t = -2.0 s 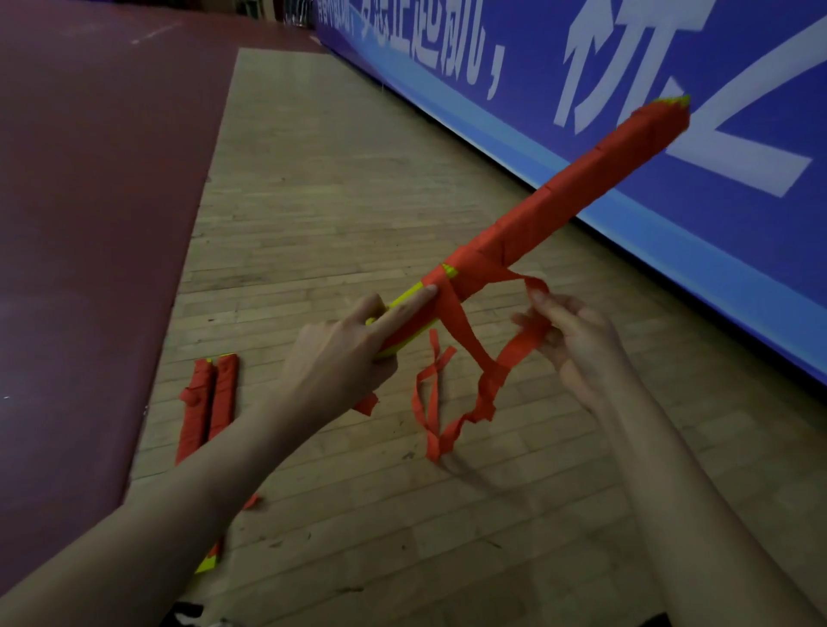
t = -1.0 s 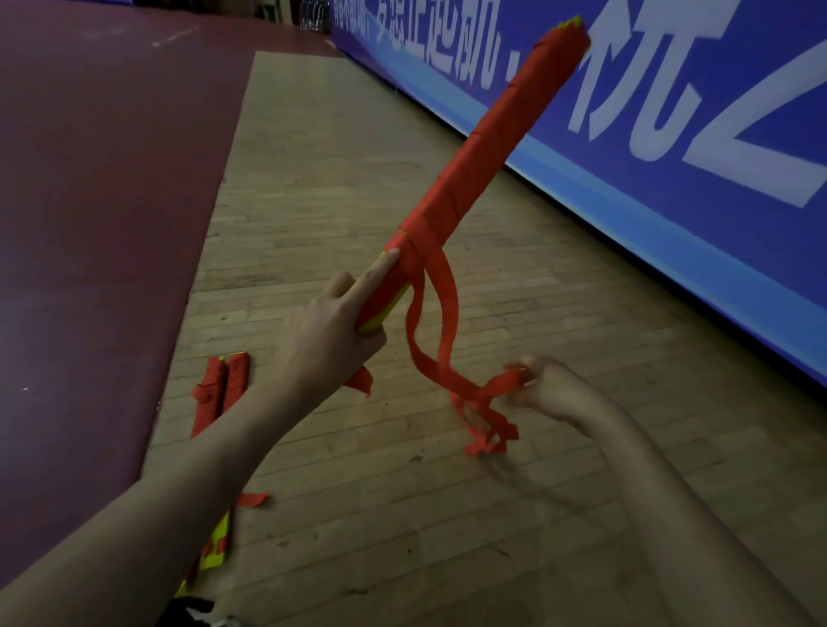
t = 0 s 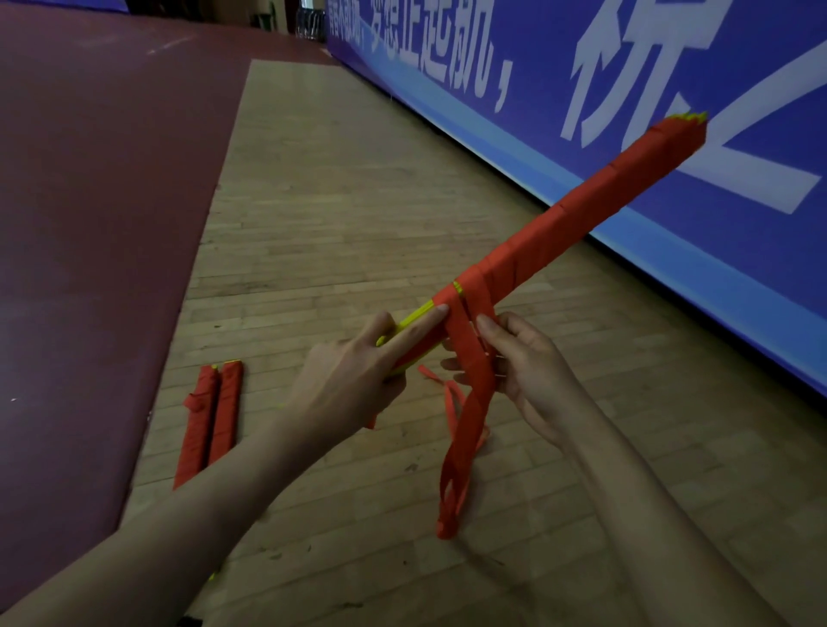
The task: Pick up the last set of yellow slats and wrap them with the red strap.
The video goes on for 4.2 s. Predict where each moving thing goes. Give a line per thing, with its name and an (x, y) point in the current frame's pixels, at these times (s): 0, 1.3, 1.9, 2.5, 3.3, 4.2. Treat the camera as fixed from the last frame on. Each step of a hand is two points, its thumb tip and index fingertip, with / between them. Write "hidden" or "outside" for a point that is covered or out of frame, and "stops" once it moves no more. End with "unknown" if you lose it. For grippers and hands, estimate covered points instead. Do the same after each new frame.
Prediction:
bundle of yellow slats wrapped in red: (510, 265) (479, 308) (461, 324) (473, 341) (457, 316) (517, 255)
red strap: (478, 394) (485, 405) (510, 442) (491, 446) (498, 440) (497, 421)
left hand: (405, 368)/(434, 298) (404, 374)/(425, 311) (386, 370)/(421, 317) (396, 384)/(432, 333) (381, 366)/(405, 312) (430, 413)/(444, 321)
right hand: (474, 319)/(464, 327) (467, 324)/(453, 343) (460, 342)/(452, 348) (450, 342)/(454, 363) (473, 341)/(483, 341) (477, 332)/(472, 336)

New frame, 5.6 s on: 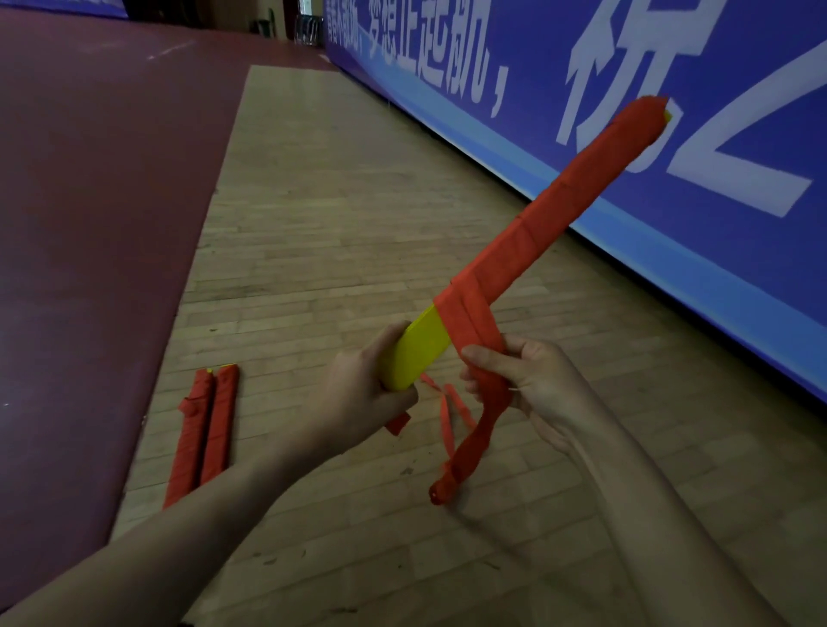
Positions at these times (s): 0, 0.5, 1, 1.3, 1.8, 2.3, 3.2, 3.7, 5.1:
bundle of yellow slats wrapped in red: (504, 259) (548, 241) (588, 217) (554, 249) (518, 227) (547, 210) (534, 255) (506, 235) (536, 228)
red strap: (491, 401) (512, 413) (506, 414) (502, 422) (493, 401) (517, 420) (491, 426) (492, 416) (492, 429)
left hand: (416, 386)/(416, 318) (420, 400)/(422, 390) (446, 396)/(441, 360) (446, 399)/(435, 350) (428, 386)/(423, 341) (434, 416)/(462, 380) (439, 385)/(424, 338) (433, 379)/(424, 334) (449, 408)/(436, 363)
right hand: (459, 354)/(459, 354) (472, 331)/(458, 311) (475, 312)/(480, 312) (472, 308)/(484, 334) (468, 333)/(448, 348) (462, 339)/(461, 312) (452, 314)/(471, 340) (461, 337)/(453, 349) (452, 318)/(467, 328)

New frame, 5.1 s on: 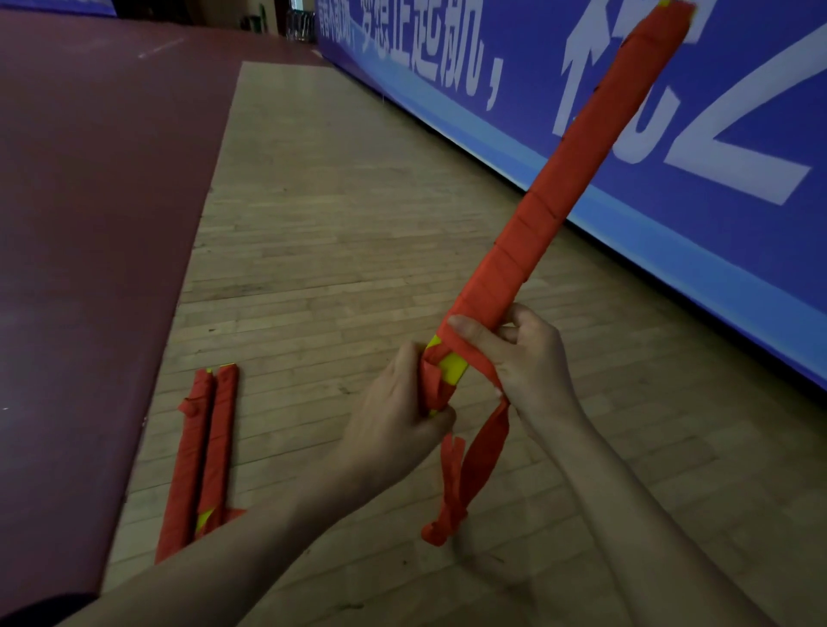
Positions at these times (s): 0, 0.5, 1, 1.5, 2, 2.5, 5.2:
bundle of yellow slats wrapped in red: (536, 220) (502, 237) (535, 211) (534, 235) (508, 249) (497, 238) (327, 417)
red strap: (495, 424) (499, 410) (516, 424) (498, 438) (483, 433) (503, 425) (448, 440)
left hand: (452, 403)/(437, 359) (437, 390)/(423, 346) (433, 406)/(443, 393) (468, 377)/(465, 351) (458, 397)/(427, 368) (454, 373)/(424, 344) (441, 371)/(460, 335)
right hand: (452, 313)/(468, 323) (463, 364)/(455, 365) (462, 341)/(455, 309) (460, 323)/(470, 321) (441, 325)/(456, 329) (448, 326)/(448, 361) (456, 368)/(444, 375)

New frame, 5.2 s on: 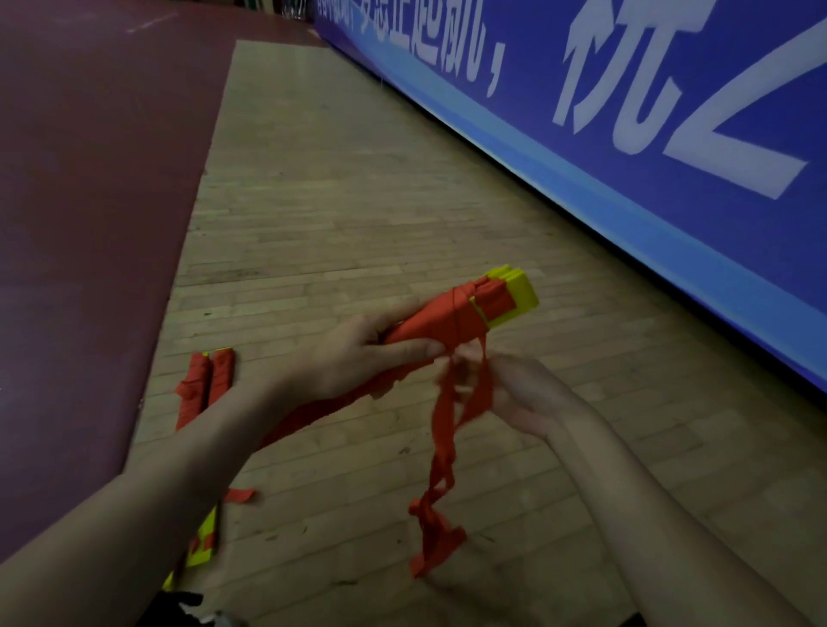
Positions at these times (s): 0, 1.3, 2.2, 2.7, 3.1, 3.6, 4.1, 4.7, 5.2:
bundle of yellow slats wrapped in red: (329, 394) (267, 413) (276, 423) (317, 430) (320, 421) (323, 410) (327, 399) (331, 423) (327, 412)
red strap: (446, 420) (444, 426) (491, 453) (485, 445) (484, 437) (509, 421) (520, 434) (500, 431) (513, 409)
left hand: (441, 352)/(460, 317) (412, 362)/(438, 327) (437, 379)/(422, 329) (421, 380)/(415, 399) unknown
right hand: (454, 351)/(443, 357) (429, 370)/(412, 377) (463, 313)/(448, 374) (468, 313)/(479, 377) (460, 330)/(451, 373) (470, 359)/(470, 363) (474, 296)/(477, 352) (488, 300)/(494, 347) (493, 347)/(469, 364)

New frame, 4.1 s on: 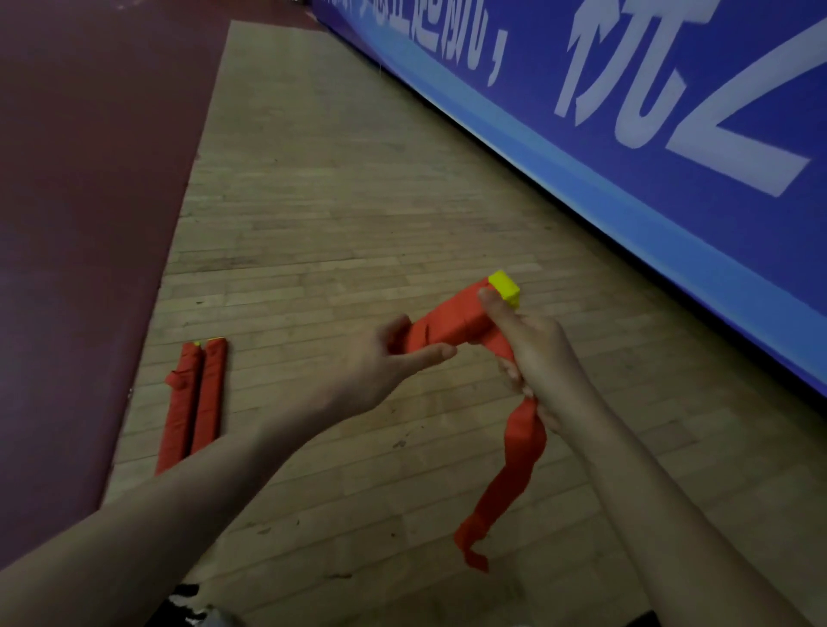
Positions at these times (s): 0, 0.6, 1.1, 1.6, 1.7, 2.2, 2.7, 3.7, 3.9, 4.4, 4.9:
bundle of yellow slats wrapped in red: (323, 394) (328, 420) (324, 409) (320, 398) (321, 398) (274, 403) (275, 417) (341, 378) (339, 385) (342, 391) (332, 398)
red strap: (523, 433) (504, 430) (516, 406) (534, 416) (523, 414) (498, 430) (479, 428) (506, 381) (511, 382) (533, 421) (501, 431)
left hand: (452, 343)/(419, 339) (408, 341)/(409, 427) unknown
right hand: (479, 289)/(479, 348) (493, 294)/(499, 343) (497, 343)/(471, 360) (469, 344)/(474, 347) (459, 348)/(474, 351) (469, 303)/(477, 342) (464, 298)/(464, 335) (483, 331)/(477, 336) (480, 330)/(478, 339) (475, 338)/(480, 356) (476, 297)/(477, 341)

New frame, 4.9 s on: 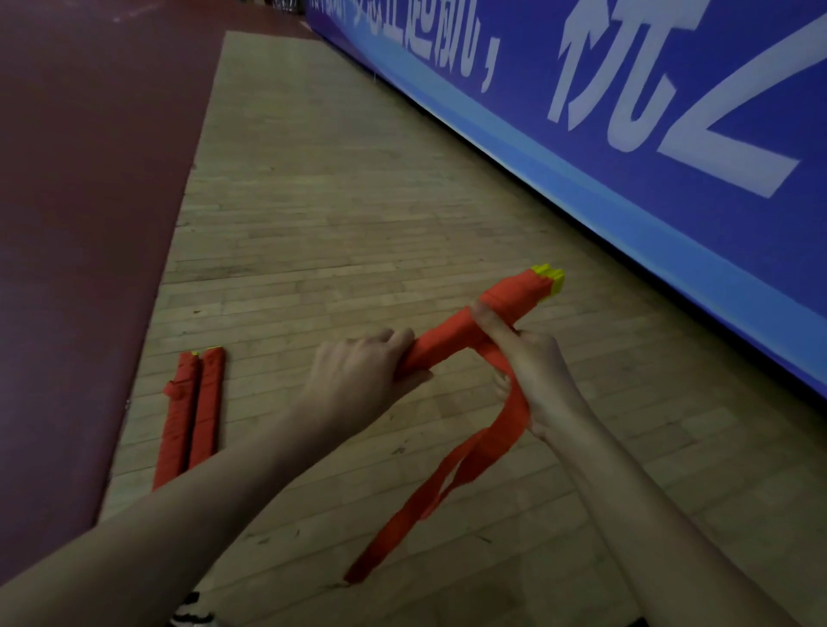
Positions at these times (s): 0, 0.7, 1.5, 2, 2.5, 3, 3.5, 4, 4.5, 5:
bundle of yellow slats wrapped in red: (329, 407) (339, 401) (343, 399) (331, 411) (352, 398) (349, 387) (351, 397) (324, 411) (359, 404) (357, 391)
red strap: (498, 437) (507, 434) (520, 431) (491, 436) (507, 435) (499, 390) (510, 426) (510, 441) (522, 425) (520, 395)
left hand: (435, 367)/(412, 344) (384, 347)/(388, 396) (409, 358)/(388, 371) (433, 383)/(406, 367) (401, 357)/(398, 392) (409, 361)/(402, 382) (418, 366)/(392, 358) (428, 380)/(414, 348) (408, 374)/(395, 404) (408, 366)/(398, 389)
right hand: (471, 304)/(472, 347) (479, 307)/(469, 343) (455, 344)/(482, 372) (472, 315)/(462, 363) (485, 304)/(479, 340) (465, 366)/(462, 372) (478, 328)/(468, 357) (466, 322)/(460, 363) (478, 312)/(466, 343) (483, 340)/(473, 363)

